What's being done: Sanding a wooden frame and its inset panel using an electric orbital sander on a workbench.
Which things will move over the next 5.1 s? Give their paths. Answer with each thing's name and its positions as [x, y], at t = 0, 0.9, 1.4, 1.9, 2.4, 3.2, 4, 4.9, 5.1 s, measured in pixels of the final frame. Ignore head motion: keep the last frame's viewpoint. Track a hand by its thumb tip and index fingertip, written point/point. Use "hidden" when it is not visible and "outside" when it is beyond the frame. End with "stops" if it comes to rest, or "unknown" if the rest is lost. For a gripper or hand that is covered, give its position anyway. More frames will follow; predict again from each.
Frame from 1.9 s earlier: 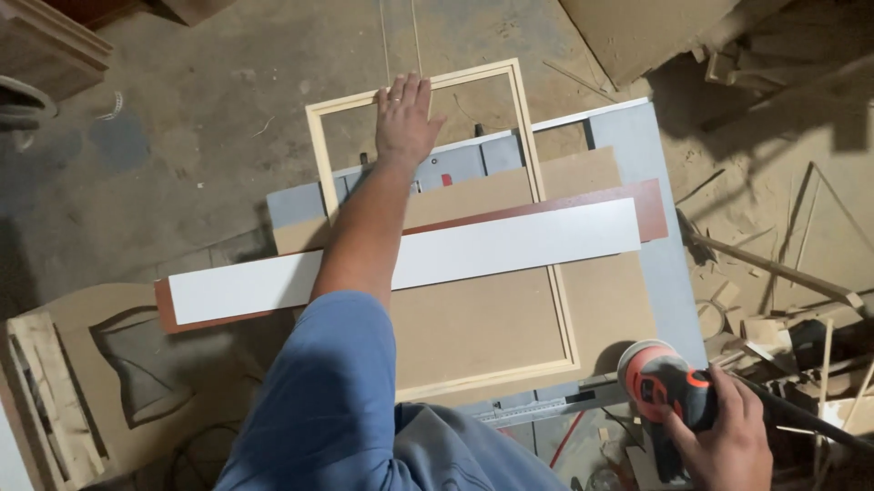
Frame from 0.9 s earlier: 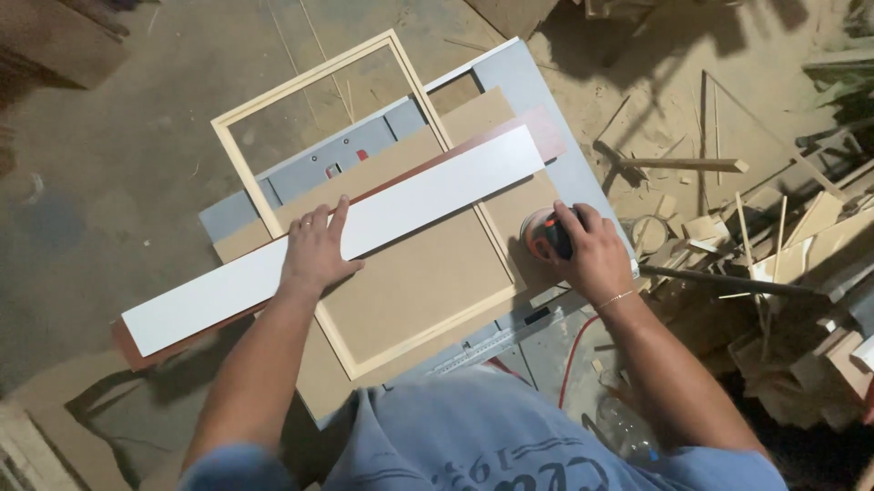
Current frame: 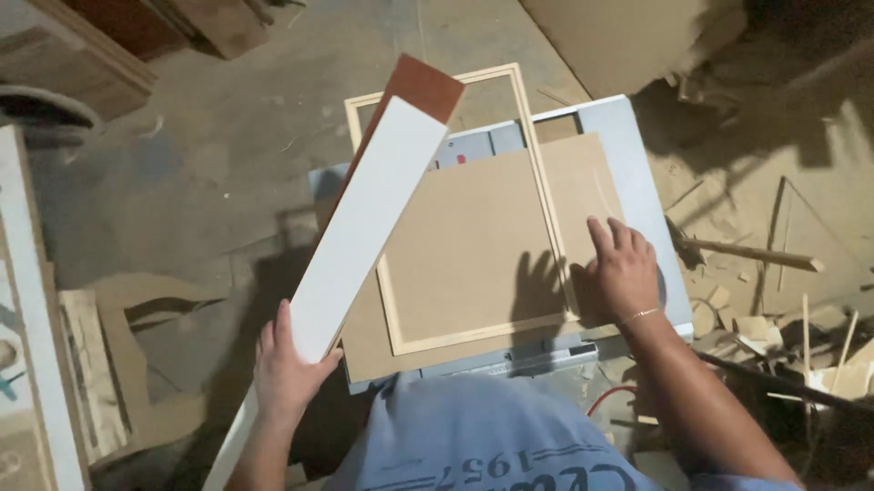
light wooden frame: [459, 210] [471, 212] [460, 90] [506, 111] [387, 185] [415, 226] [431, 226] [443, 245] [443, 245]
stack of white and red-brown boards: [328, 293] [263, 442] [269, 419] [275, 400] [252, 414] [255, 427] [353, 255] [378, 226] [309, 252]
left hand: [338, 357]/[283, 303] [289, 465]/[242, 460] unknown
right hand: [572, 270]/[587, 220] [532, 150]/[521, 148] [630, 39]/[610, 44] [464, 186]/[493, 167] [340, 289]/[361, 285] [394, 330]/[402, 308] [462, 327]/[461, 327] [562, 304]/[574, 291] [603, 288]/[641, 254]

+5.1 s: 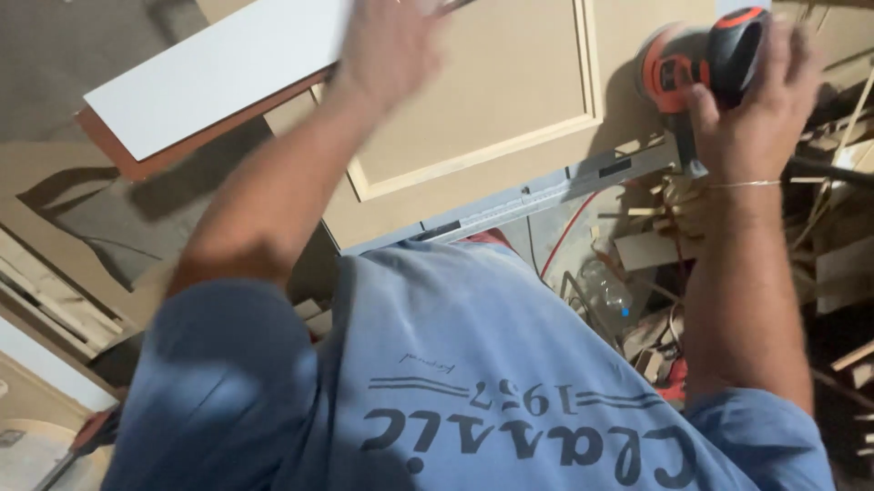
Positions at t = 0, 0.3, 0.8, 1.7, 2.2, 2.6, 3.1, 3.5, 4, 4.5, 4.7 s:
light wooden frame: [444, 48] [443, 55] [437, 80] [424, 96] stops
orange and black orbital sander: [699, 68] [697, 69] [699, 130] [504, 254] [536, 266] [577, 260] [559, 228] [429, 216] [378, 201] [468, 176] [444, 181]
right hand: [692, 86]/[781, 20] [692, 89]/[750, 4] [708, 137]/[753, 92] [479, 281]/[493, 243] [523, 290]/[550, 257] [578, 280]/[609, 249] [550, 256]/[578, 222] [401, 255]/[400, 214] [345, 235]/[325, 194] [440, 205]/[445, 150] [414, 214]/[418, 165]

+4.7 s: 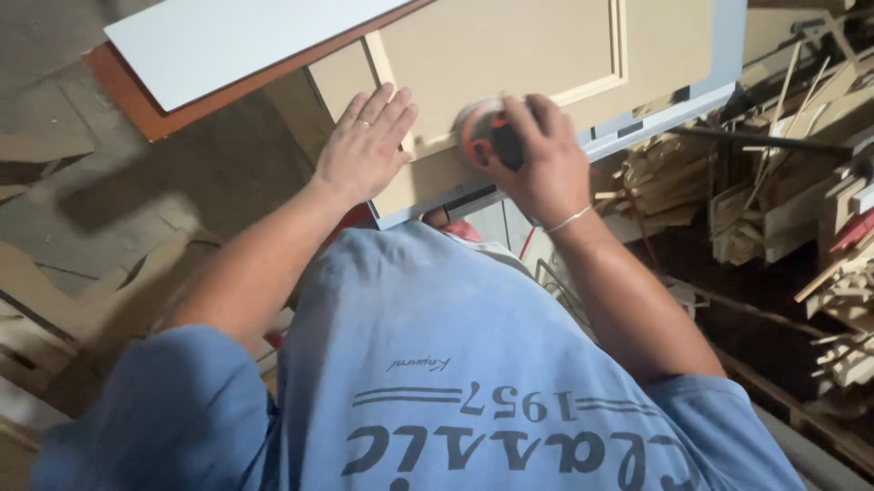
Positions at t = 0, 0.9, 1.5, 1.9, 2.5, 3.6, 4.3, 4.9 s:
orange and black orbital sander: [494, 136] [589, 104] [545, 122] [459, 155] [606, 101] [557, 122] [426, 168] [562, 118]
left hand: [413, 156]/[416, 104] [413, 160]/[413, 110] [413, 160]/[413, 107] [404, 153]/[413, 110] [405, 158]/[412, 112] [415, 191]/[404, 106] [409, 182]/[405, 110] [403, 163]/[406, 112]
right hand: [489, 159]/[502, 102] [583, 110]/[626, 47] [540, 131]/[570, 69] [452, 184]/[449, 128] [596, 107]/[641, 46] [553, 132]/[583, 66] [422, 197]/[409, 144] [556, 133]/[587, 68]

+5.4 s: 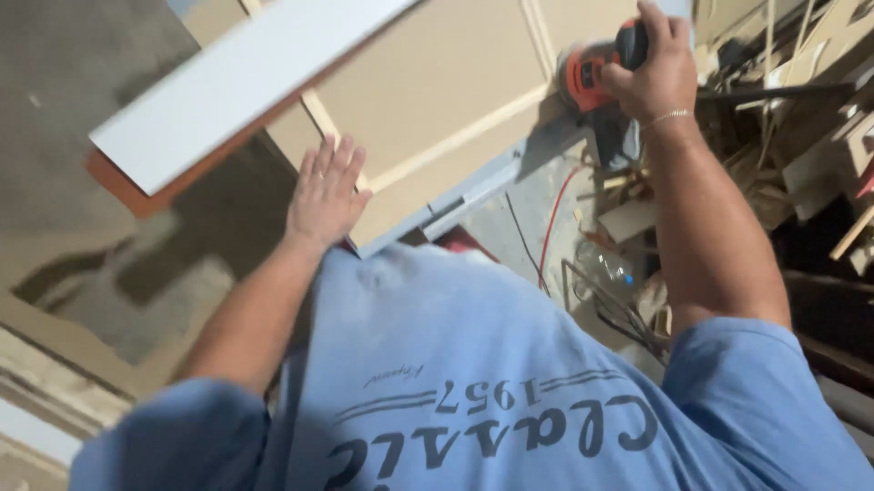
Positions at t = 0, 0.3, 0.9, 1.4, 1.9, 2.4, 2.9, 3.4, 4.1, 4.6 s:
light wooden frame: [396, 41] [396, 41] [396, 41] [396, 41] [396, 41] [396, 41] [396, 41] [396, 41] [396, 41] outside
stack of white and red-brown boards: [294, 48] [294, 48] [294, 48] [294, 48] [381, 1] outside outside outside outside outside
orange and black orbital sander: [604, 75] [694, 60] [721, 30] [702, 2] outside [639, 43] [645, 84] [661, 117] [637, 131] [648, 85]
left hand: [369, 195]/[363, 149] [369, 192]/[361, 149] [503, 176]/[504, 119] [540, 136]/[538, 77] [408, 44]/outside [417, 36]/outside outside outside [594, 4]/outside [458, 157]/[443, 132]
right hand: [611, 74]/[638, 11] [698, 57]/[747, 6] [722, 42]/outside [701, 30]/outside [651, 19]/outside [632, 69]/[643, 8] [639, 118]/[643, 57] [653, 149]/[675, 90] [633, 160]/[656, 107] [647, 106]/[679, 38]

